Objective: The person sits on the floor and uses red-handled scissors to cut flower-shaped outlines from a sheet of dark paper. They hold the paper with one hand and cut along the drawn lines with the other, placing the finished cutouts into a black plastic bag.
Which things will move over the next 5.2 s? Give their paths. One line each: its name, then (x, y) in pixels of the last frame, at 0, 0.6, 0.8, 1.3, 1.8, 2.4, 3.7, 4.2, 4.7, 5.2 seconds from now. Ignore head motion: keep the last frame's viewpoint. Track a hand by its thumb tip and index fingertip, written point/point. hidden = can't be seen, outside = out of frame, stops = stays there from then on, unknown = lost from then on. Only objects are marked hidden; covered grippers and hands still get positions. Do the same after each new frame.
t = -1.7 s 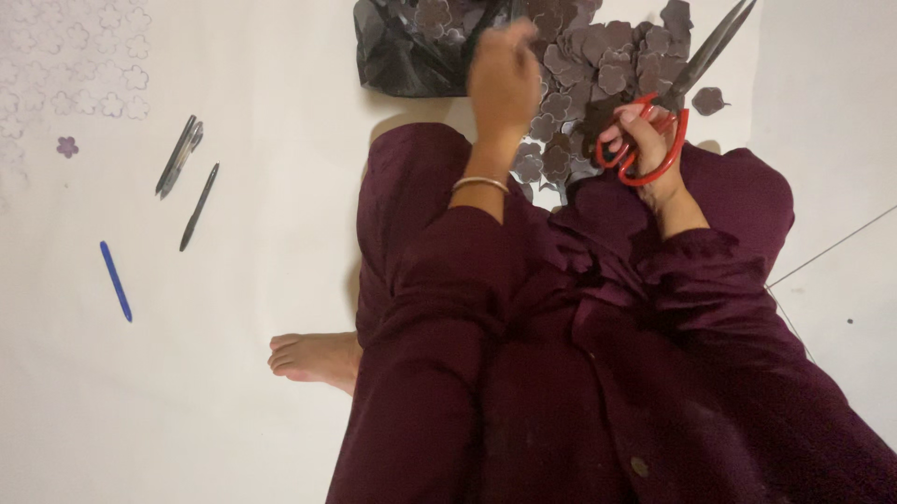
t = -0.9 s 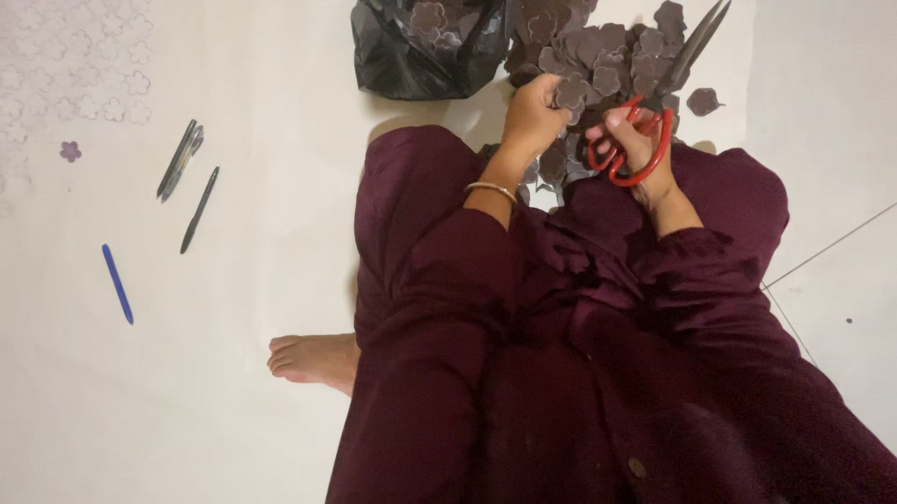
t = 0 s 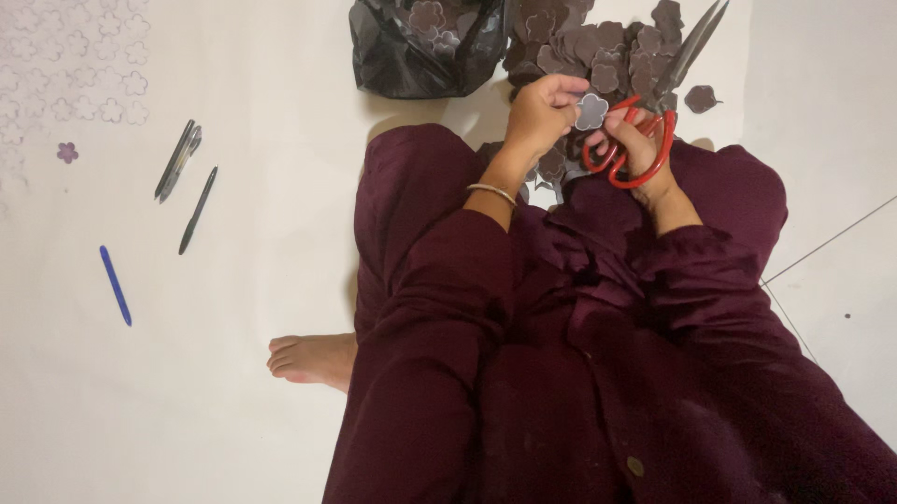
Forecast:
red-handled scissors: (655, 101) (683, 100) (679, 100) (678, 98) (678, 98) (681, 99) (658, 97) (663, 98) (649, 99) (671, 96)
dark paper flower cutout: (591, 111) (541, 99) (524, 96) (524, 96) (524, 96) hidden hidden hidden hidden hidden
dark paper flower cutout: hidden hidden hidden (565, 97) (441, 14) (428, 18) (428, 18) (428, 18) (428, 18) hidden
left hand: (578, 109)/(585, 84) (572, 108)/(566, 114) (576, 150)/(574, 121) (577, 104)/(571, 92) (458, 20)/outside (547, 63)/(545, 19) (576, 104)/(589, 80) (574, 100)/(575, 80) (556, 92)/(566, 72) (512, 100)/(512, 84)
right hand: (614, 121)/(604, 122) (642, 109)/(632, 106) (638, 109)/(628, 105) (638, 106)/(628, 102) (639, 109)/(629, 105) (639, 110)/(629, 106) (609, 120)/(606, 113) (618, 112)/(618, 106) (610, 115)/(600, 115) (628, 101)/(619, 103)

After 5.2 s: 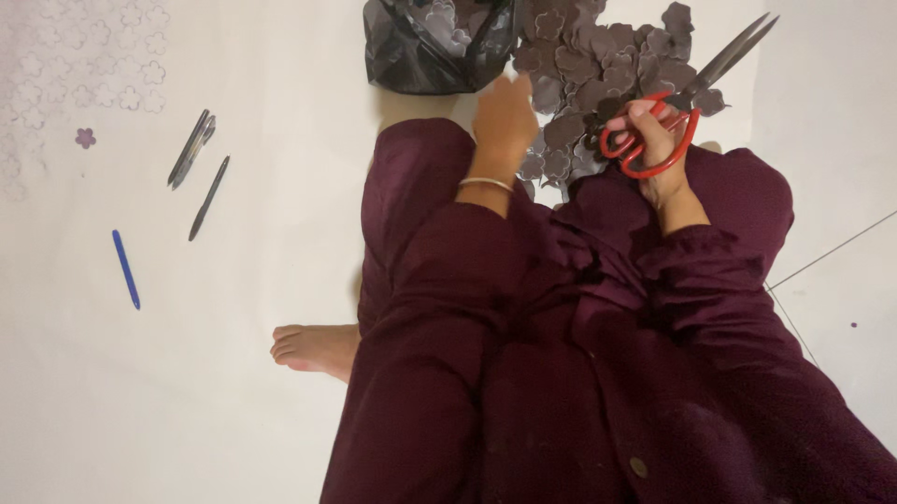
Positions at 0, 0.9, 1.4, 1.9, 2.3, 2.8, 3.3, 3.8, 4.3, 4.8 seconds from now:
red-handled scissors: (681, 101) (653, 101) (665, 100) (674, 100) (668, 100) (674, 101) (665, 109) (665, 111) (676, 108) (700, 108)
dark paper flower cutout: hidden (572, 109) (576, 119) (566, 110) (580, 111) (568, 90) hidden hidden hidden hidden
dark paper flower cutout: hidden hidden (595, 122) (601, 115) (600, 128) (602, 125) (605, 121) (608, 118) (518, 30) hidden
left hand: (522, 102)/(522, 85) (581, 127)/(579, 74) (574, 105)/(561, 84) (559, 111)/(563, 70) (579, 122)/(589, 70) (571, 96)/(577, 59) (595, 124)/(627, 87) (605, 117)/(603, 93) (536, 48)/(520, 25) (573, 151)/(614, 109)
right hand: (638, 104)/(628, 106) (604, 124)/(604, 111) (608, 126)/(614, 106) (615, 122)/(623, 103) (610, 123)/(616, 104) (624, 116)/(631, 108) (625, 123)/(610, 128) (618, 133)/(613, 136) (632, 121)/(626, 123) (657, 112)/(650, 114)

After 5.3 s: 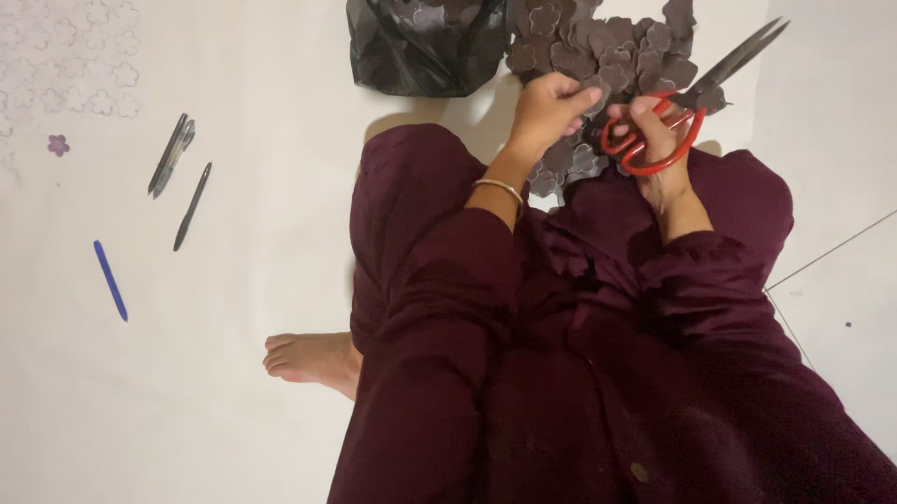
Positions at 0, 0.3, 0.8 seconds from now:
left hand: (597, 94)/(586, 96) (600, 100)/(600, 90) (504, 27)/outside
right hand: (639, 104)/(635, 105) (618, 116)/(622, 108) (634, 106)/(632, 104)

